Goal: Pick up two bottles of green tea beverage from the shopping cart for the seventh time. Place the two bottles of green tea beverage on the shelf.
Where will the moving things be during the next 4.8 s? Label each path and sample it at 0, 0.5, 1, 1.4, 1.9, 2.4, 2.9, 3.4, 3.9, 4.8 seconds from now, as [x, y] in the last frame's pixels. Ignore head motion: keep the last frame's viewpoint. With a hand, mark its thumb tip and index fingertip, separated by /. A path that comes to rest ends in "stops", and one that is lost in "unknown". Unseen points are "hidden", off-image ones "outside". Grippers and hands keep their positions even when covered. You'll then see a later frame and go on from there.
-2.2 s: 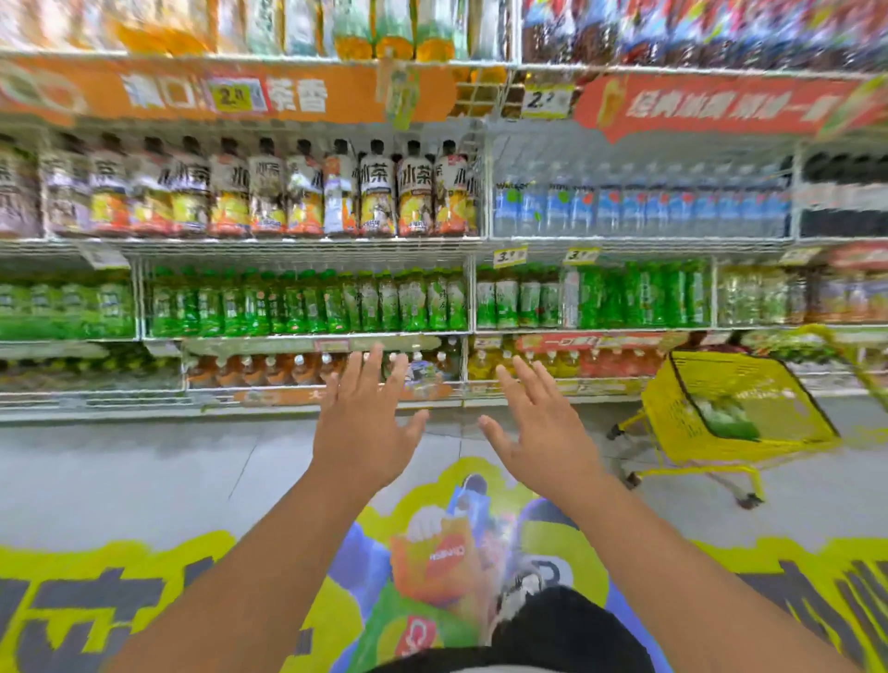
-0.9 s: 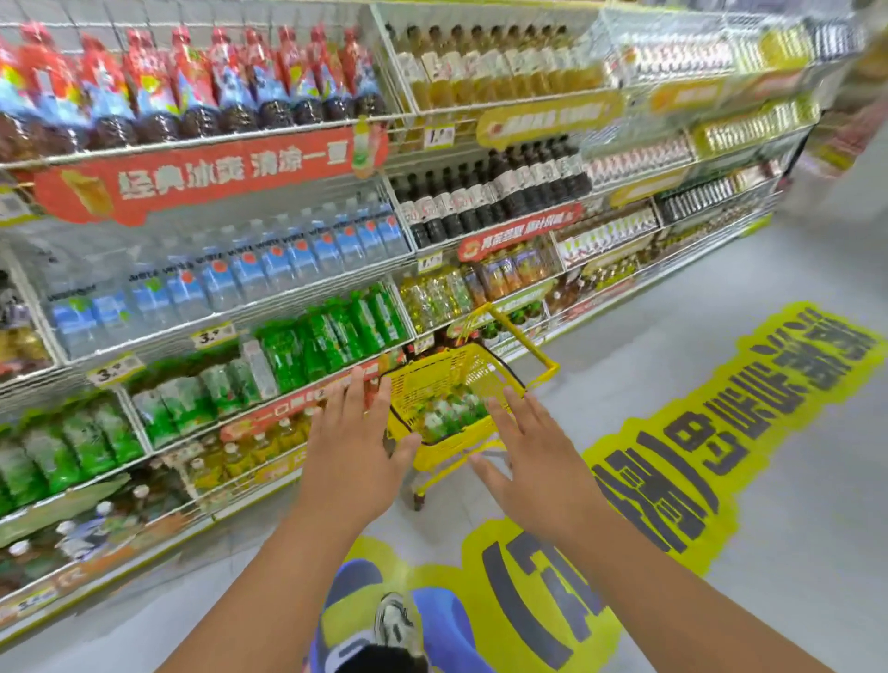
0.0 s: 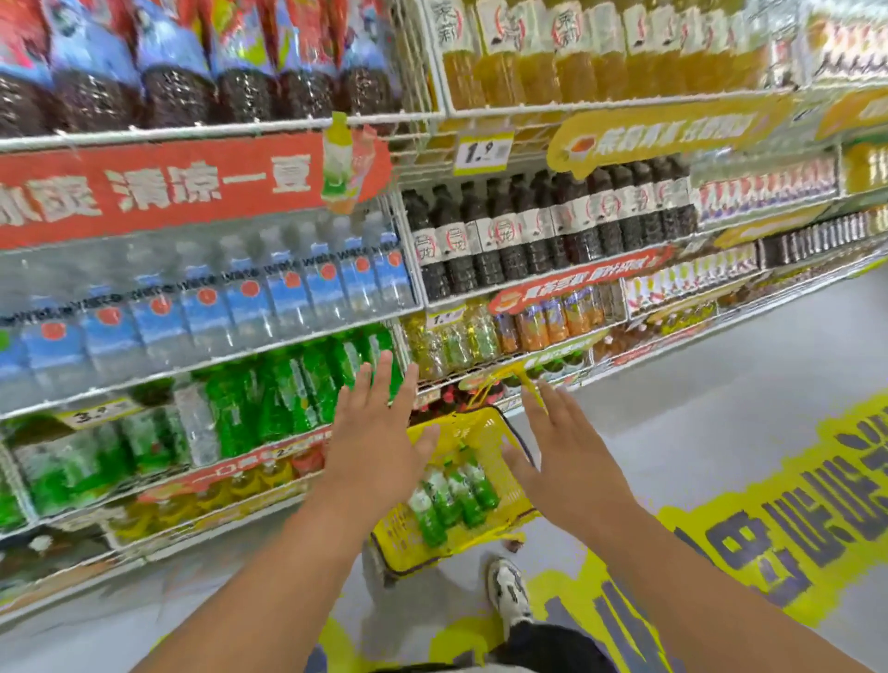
green tea bottle with lime cap: [426, 515] [426, 515] [426, 515] [426, 515] [422, 505] [413, 506] [415, 476] [434, 427] [458, 332] [463, 164]
green tea bottle with lime cap: [441, 495] [441, 495] [441, 495] [441, 495] [435, 485] [430, 490] [454, 467] [507, 415] [567, 323] [597, 176]
left hand: [436, 417]/[411, 356] [458, 411]/[417, 384] [439, 474]/[411, 452] [433, 495]/[405, 477] [437, 507]/[413, 508] [427, 510]/[412, 513] [429, 482]/[411, 482] [452, 437]/[430, 435] [478, 343]/[438, 329] [479, 198]/[459, 172]
right hand: [508, 439]/[528, 380] [497, 410]/[493, 373] [465, 465]/[466, 435] [444, 488]/[449, 466] [435, 491]/[444, 484] [424, 496]/[435, 491] [452, 473]/[456, 468] [501, 422]/[504, 412] [562, 326]/[559, 313] [592, 176]/[594, 160]

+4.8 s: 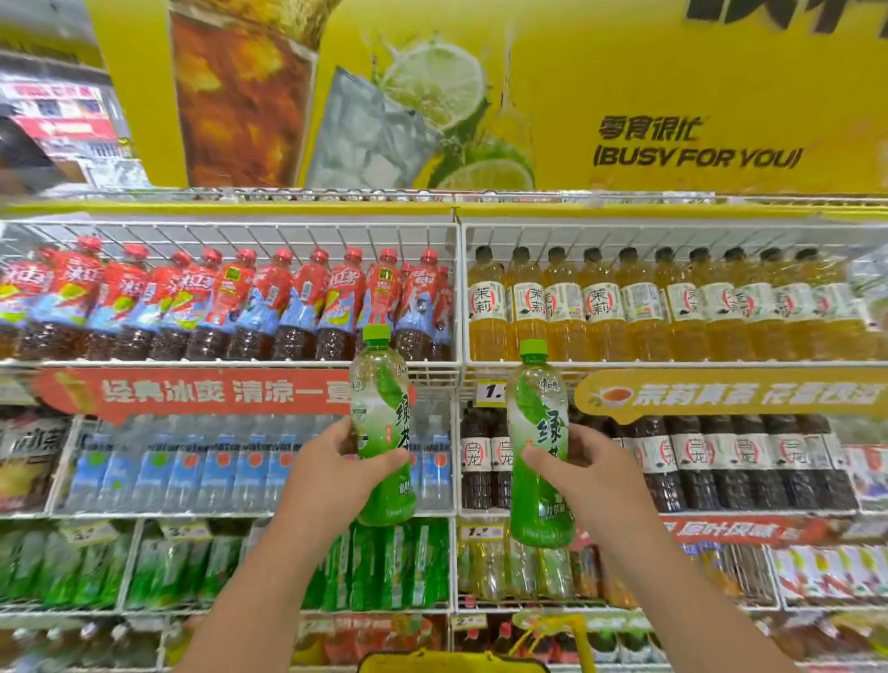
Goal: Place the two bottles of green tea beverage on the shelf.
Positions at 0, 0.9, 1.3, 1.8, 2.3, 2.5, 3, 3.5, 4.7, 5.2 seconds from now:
green tea bottle with lime cap: [382, 427] [261, 525] outside hidden outside outside outside outside outside outside
green tea bottle with lime cap: [538, 445] [437, 485] [106, 571] outside outside outside outside outside outside outside
left hand: [409, 449]/[389, 430] [276, 522]/[220, 501] outside outside outside outside outside outside outside outside
right hand: [528, 446]/[543, 429] [406, 486]/[406, 453] [87, 571]/[118, 518] outside outside outside outside outside outside [4, 562]/[33, 564]

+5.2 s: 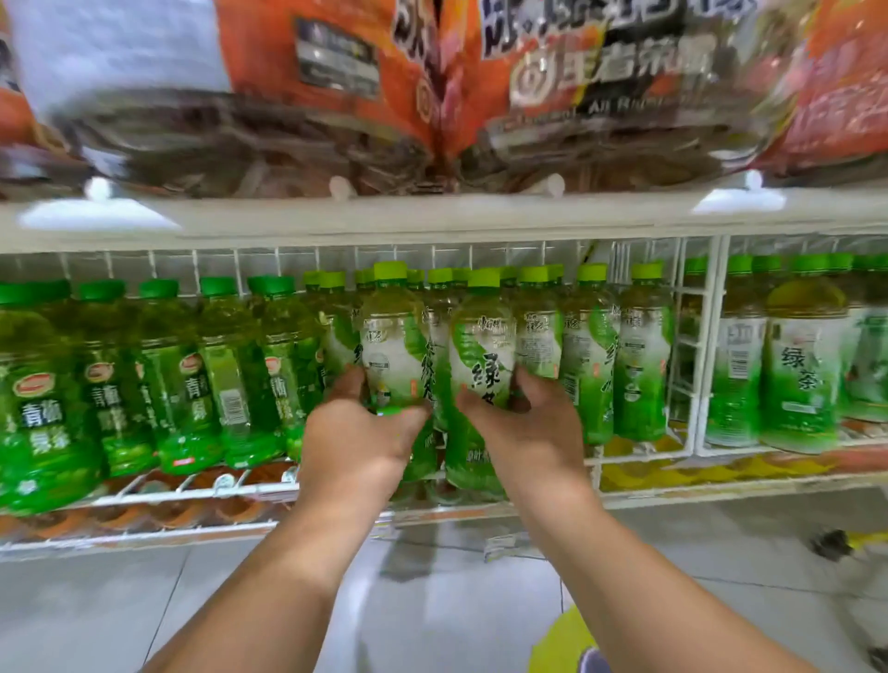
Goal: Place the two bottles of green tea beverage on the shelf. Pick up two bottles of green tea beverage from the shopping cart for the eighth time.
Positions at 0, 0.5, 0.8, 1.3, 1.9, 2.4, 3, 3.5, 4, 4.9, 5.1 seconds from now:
green tea bottle with lime cap: [397, 372] [413, 361] [418, 361] [415, 369] [382, 407] [382, 407] [382, 407] hidden hidden hidden hidden
green tea bottle with lime cap: [481, 382] [470, 363] [474, 358] [474, 364] [483, 393] [483, 393] [483, 393] hidden hidden hidden hidden
left hand: [425, 394]/[388, 385] [439, 386]/[399, 390] [443, 396]/[397, 376] [427, 407]/[377, 369] [344, 489]/[308, 400] unknown
right hand: [453, 383]/[483, 382] [454, 378]/[496, 349] [470, 400]/[504, 373] [471, 413]/[500, 386] [465, 473]/[497, 377] unknown

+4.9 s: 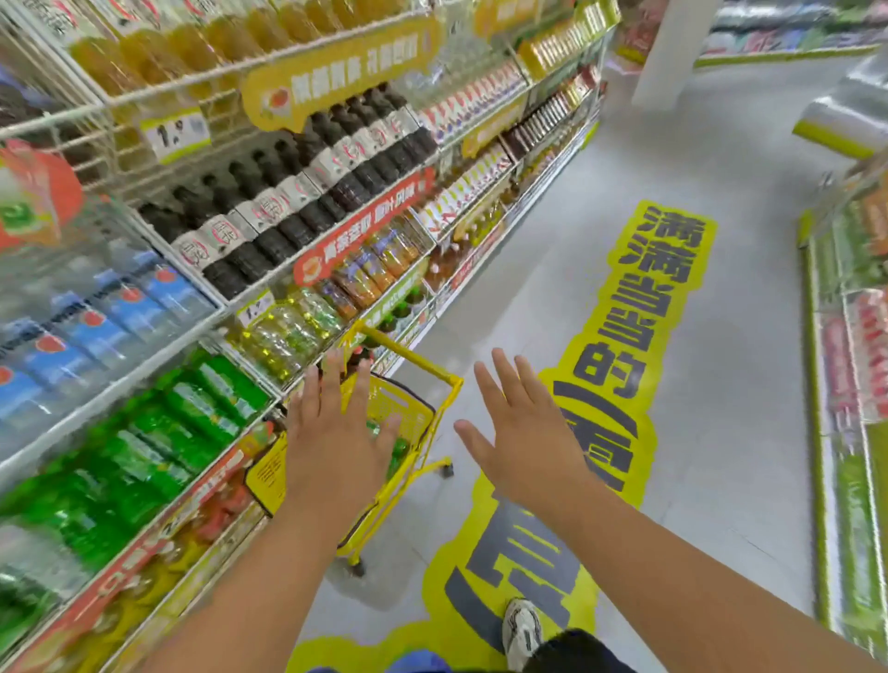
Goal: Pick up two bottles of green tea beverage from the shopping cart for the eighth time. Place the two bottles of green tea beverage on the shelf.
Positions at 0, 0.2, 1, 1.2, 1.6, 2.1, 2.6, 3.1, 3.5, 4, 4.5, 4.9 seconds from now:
green tea bottle with lime cap: [371, 452] [371, 452] [371, 452] [371, 452] [371, 452] [369, 458] [356, 455] [342, 415] [315, 338] [326, 270] [375, 301] [282, 480]
green tea bottle with lime cap: [383, 436] [383, 436] [383, 436] [383, 436] [383, 436] [375, 439] [374, 435] [372, 382] [381, 302] [404, 213] [444, 210] [387, 280]
left hand: [395, 410]/[360, 362] [402, 387]/[365, 351] [368, 394]/[336, 385] [372, 414]/[343, 411] [376, 444]/[348, 448] [381, 453]/[368, 468] [366, 450]/[357, 464] [357, 412]/[345, 422] [335, 333]/[311, 345] [359, 248]/[298, 281] [398, 288]/[353, 311] [339, 415]/[217, 504]
right hand: [464, 412]/[481, 359] [455, 378]/[462, 339] [381, 393]/[378, 375] [380, 417]/[376, 400] [380, 430]/[381, 420] [375, 442]/[379, 432] [371, 440]/[376, 427] [367, 388]/[371, 377] [374, 302]/[376, 291] [406, 213]/[398, 194] [444, 203]/[414, 188] [383, 283]/[351, 261]

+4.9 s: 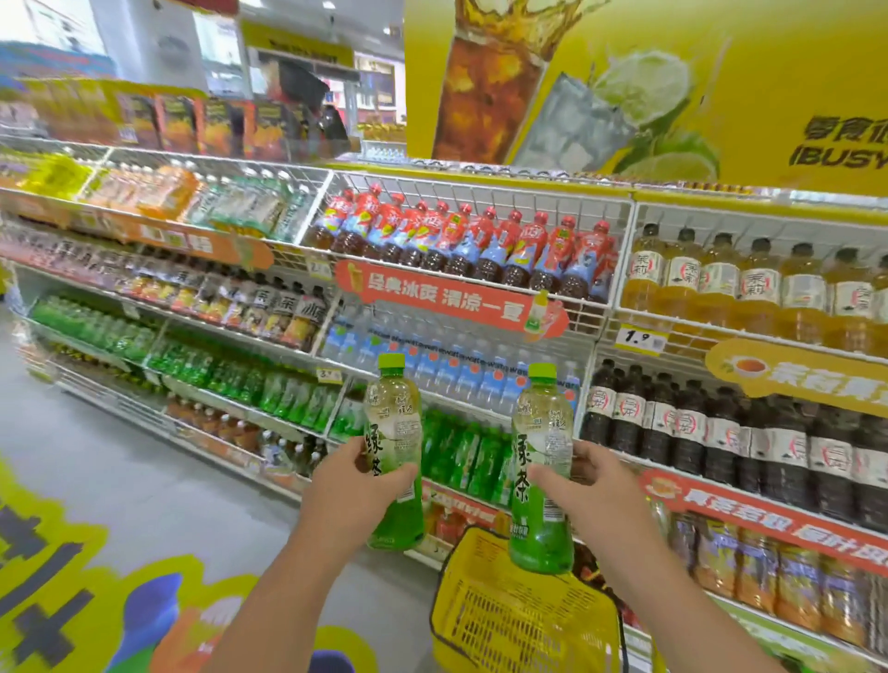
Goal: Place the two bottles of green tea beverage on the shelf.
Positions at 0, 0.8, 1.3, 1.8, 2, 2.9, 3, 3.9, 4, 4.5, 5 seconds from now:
green tea bottle with lime cap: [394, 452] [9, 333] [45, 274] [66, 241] [79, 236] [155, 297] [169, 311] [244, 362] stops
green tea bottle with lime cap: [541, 469] [133, 337] [131, 282] [120, 255] [120, 249] [165, 303] [181, 317] [248, 366] stops
left hand: [423, 459]/[389, 441] [93, 369]/[88, 361] [94, 306]/[89, 302] [114, 276]/[116, 279] [125, 276]/[127, 276] [181, 344]/[183, 340] [189, 358]/[191, 353] [264, 386]/[258, 385] [267, 386]/[264, 386] [269, 391]/[262, 378] [260, 393]/[260, 372]
right hand: [527, 461]/[547, 444] [168, 353]/[198, 344] [139, 290]/[178, 280] [150, 274]/[190, 272] [153, 275]/[192, 274] [189, 347]/[215, 349] [200, 363]/[224, 362] [268, 388]/[280, 388] [271, 386]/[285, 386] stops

